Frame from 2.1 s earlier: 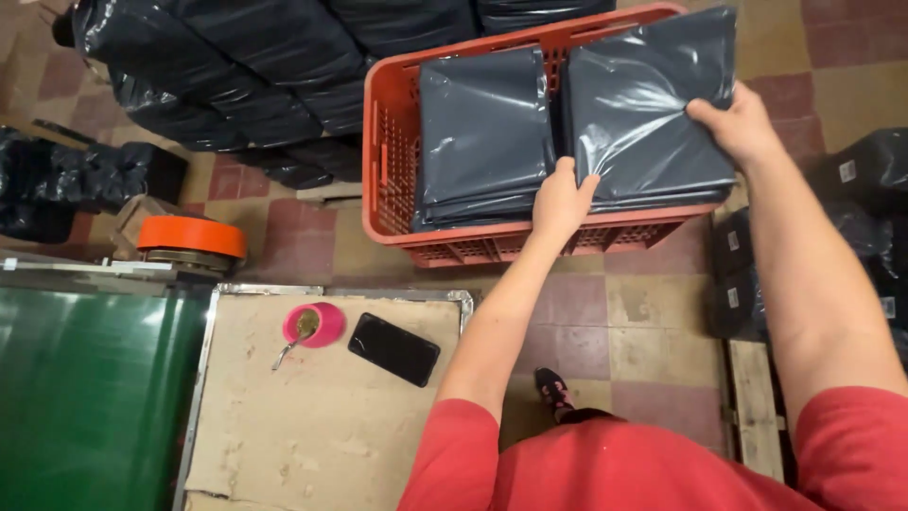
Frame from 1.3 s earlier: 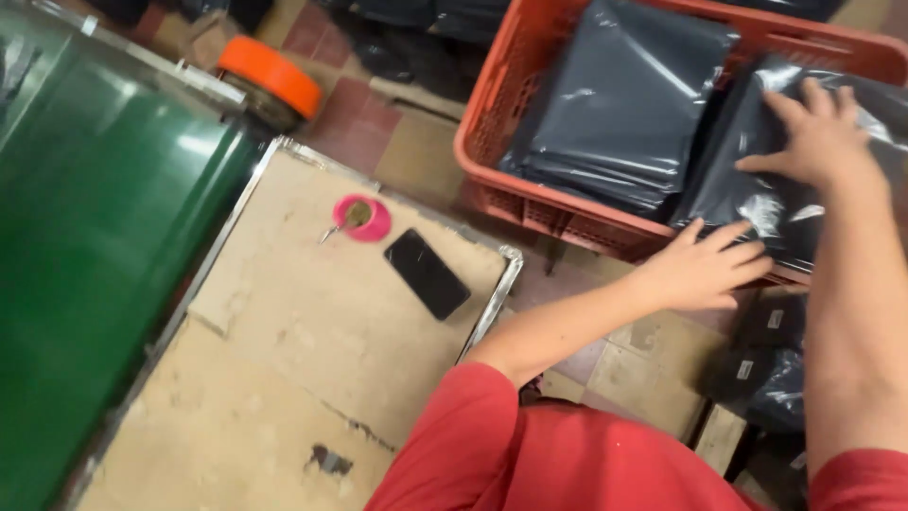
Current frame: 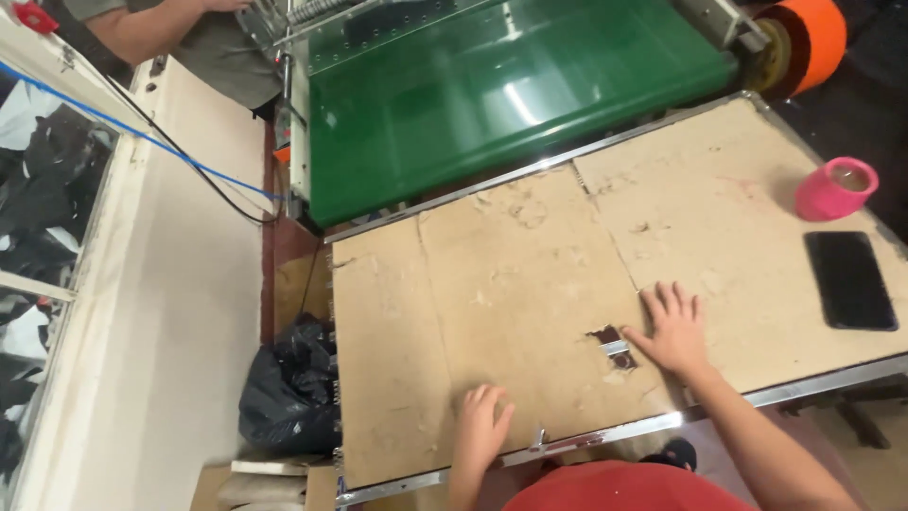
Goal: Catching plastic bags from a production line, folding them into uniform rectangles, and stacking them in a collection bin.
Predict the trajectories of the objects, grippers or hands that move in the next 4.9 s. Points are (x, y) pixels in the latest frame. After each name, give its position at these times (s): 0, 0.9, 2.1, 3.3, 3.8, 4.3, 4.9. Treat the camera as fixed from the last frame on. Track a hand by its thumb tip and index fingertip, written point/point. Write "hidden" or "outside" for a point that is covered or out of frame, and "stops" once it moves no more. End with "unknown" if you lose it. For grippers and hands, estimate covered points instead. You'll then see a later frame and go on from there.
pink mate cup with metal straw: (836, 189) (834, 193) (874, 347) (832, 204) (809, 217) stops
black plastic bag: hidden hidden hidden hidden (413, 25) (413, 25) (417, 163)
black plastic bag: hidden hidden hidden hidden outside outside (592, 121)
left hand: (510, 405)/(506, 398) (482, 349)/(476, 354) (487, 334)/(485, 347) (487, 332)/(484, 346) (467, 300)/(466, 303) (425, 217)/(436, 223) (412, 272)/(420, 269)
right hand: (622, 330)/(643, 289) (819, 194)/(882, 163) outside (819, 204)/(878, 173) (757, 242)/(783, 236) (616, 141)/(610, 161) (625, 263)/(620, 273)

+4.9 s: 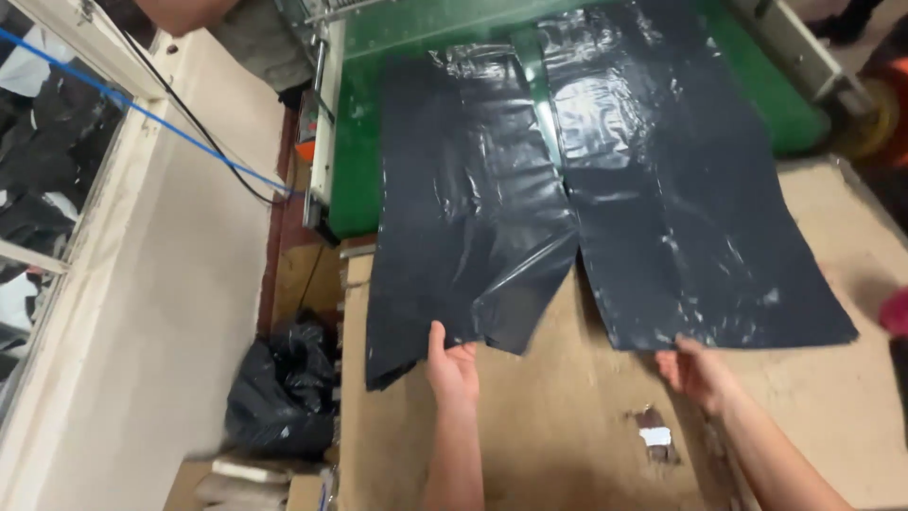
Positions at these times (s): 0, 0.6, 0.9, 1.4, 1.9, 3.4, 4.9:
black plastic bag: (465, 213) (466, 420) (480, 357) (478, 354) (493, 344) (492, 409) (418, 420)
black plastic bag: (681, 192) (687, 251) (687, 251) (687, 251) (687, 251) (687, 251) (710, 295)
left hand: (437, 323)/(445, 318) (393, 415)/(387, 391) (394, 405)/(365, 400) (393, 461)/(388, 476) (523, 356)/(506, 324) (440, 469)/(415, 418) (575, 402)/(588, 350)
right hand: (674, 338)/(666, 347) (604, 448)/(599, 423) (576, 363)/(591, 357) (595, 413)/(611, 413) (530, 255)/(531, 222) (524, 388)/(540, 339) (626, 406)/(638, 375)

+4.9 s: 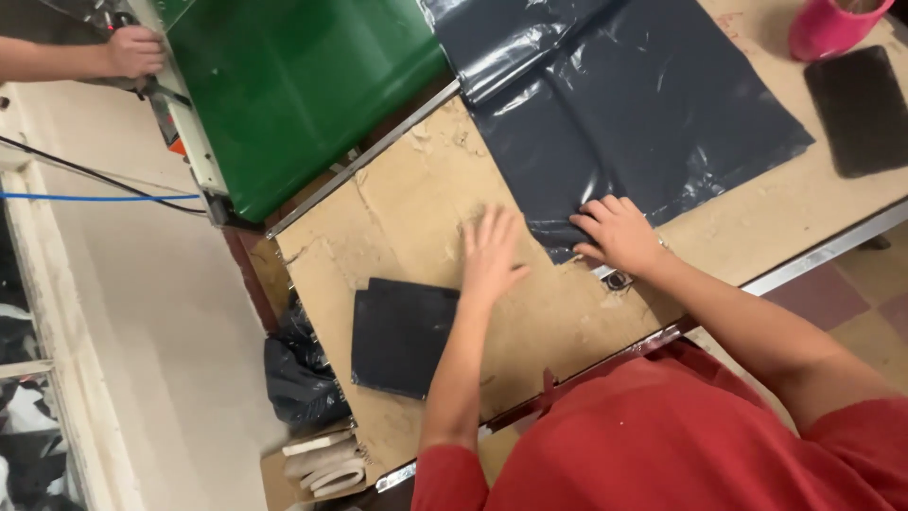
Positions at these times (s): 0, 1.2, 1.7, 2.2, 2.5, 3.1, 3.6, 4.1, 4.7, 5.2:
black plastic bag: (617, 106) (643, 310) (589, 202) (591, 193) (578, 189) (542, 150) (561, 181) (580, 179) (609, 181) (639, 169)
left hand: (523, 270)/(515, 219) (564, 421)/(572, 397) (468, 186)/(465, 189) (467, 172)/(453, 176) (457, 174)/(449, 177) (405, 150)/(392, 147) (495, 286)/(505, 280) (556, 206)/(527, 173) (622, 271)/(613, 274) (571, 174)/(555, 187)

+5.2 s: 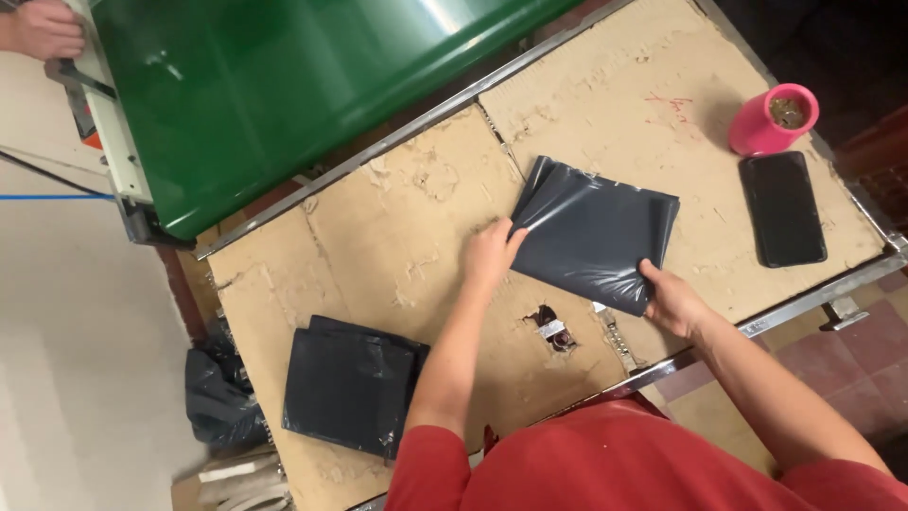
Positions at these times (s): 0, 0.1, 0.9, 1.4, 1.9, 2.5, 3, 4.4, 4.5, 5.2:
black plastic bag: (352, 386) (352, 386) (372, 372) (386, 346) hidden hidden hidden hidden hidden hidden
black plastic bag: (593, 234) (596, 235) (533, 299) (478, 369) (348, 384) (352, 393) (367, 418) outside outside outside
left hand: (529, 230)/(512, 240) (529, 227)/(509, 232) (304, 379)/(292, 383) (289, 391)/(279, 389) (283, 391)/(277, 389) (319, 392)/(271, 389) (330, 390)/(319, 378) outside outside outside
right hand: (638, 258)/(626, 270) (636, 256)/(628, 268) (570, 278)/(573, 270) (486, 356)/(483, 340) (385, 389)/(387, 363) (387, 474)/(348, 460) (392, 410)/(385, 349) outside outside unknown

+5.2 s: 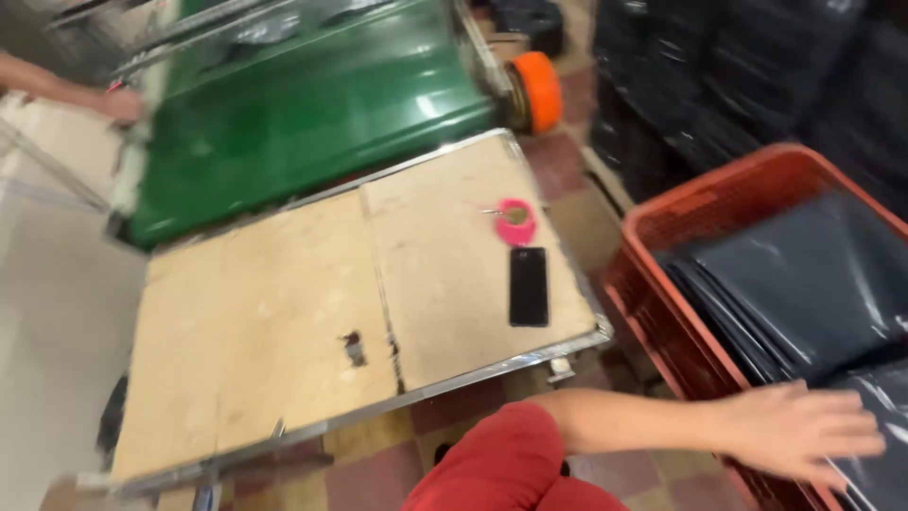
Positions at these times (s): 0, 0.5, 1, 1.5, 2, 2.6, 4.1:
left hand: (838, 489)/(875, 441) (435, 382)/(436, 367) (204, 384)/(206, 375) (209, 350)/(208, 351) (208, 351)/(208, 353) (217, 325)/(219, 326) (203, 250)/(221, 264)

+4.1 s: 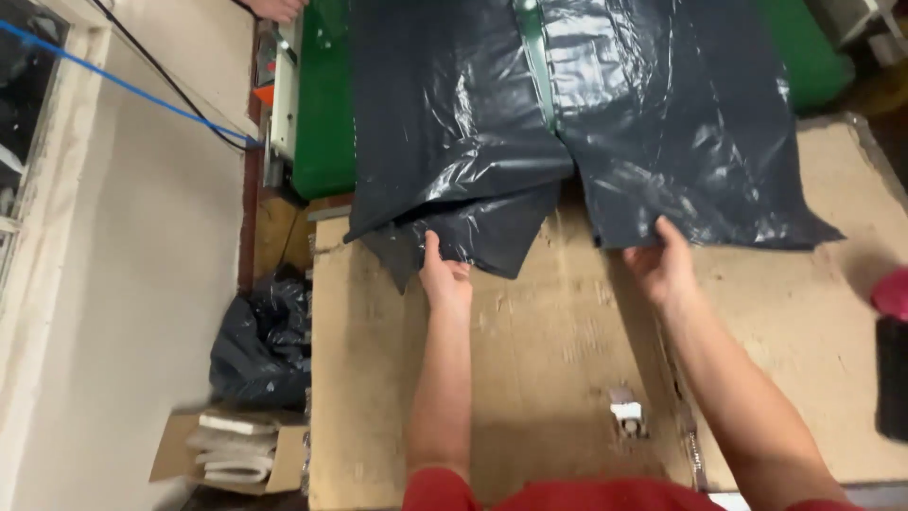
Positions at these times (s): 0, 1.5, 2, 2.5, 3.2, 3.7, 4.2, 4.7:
black plastic bag: (454, 128) (472, 398) (472, 412) (480, 311) (481, 308) (470, 360) (485, 366) (485, 378)
black plastic bag: (681, 121) (686, 221) stops
left hand: (432, 233)/(442, 250) outside (259, 456)/(266, 438) (376, 282)/(362, 281) (474, 302)/(455, 272) (327, 311)/(382, 304) (388, 356)/(361, 333) (444, 434)/(412, 383)
right hand: (656, 215)/(648, 225) (596, 462)/(580, 445) (656, 416)/(636, 411) (541, 231)/(551, 224) (513, 212)/(538, 200) (554, 351)/(549, 345) (565, 423)/(566, 367) (515, 343)/(529, 294)

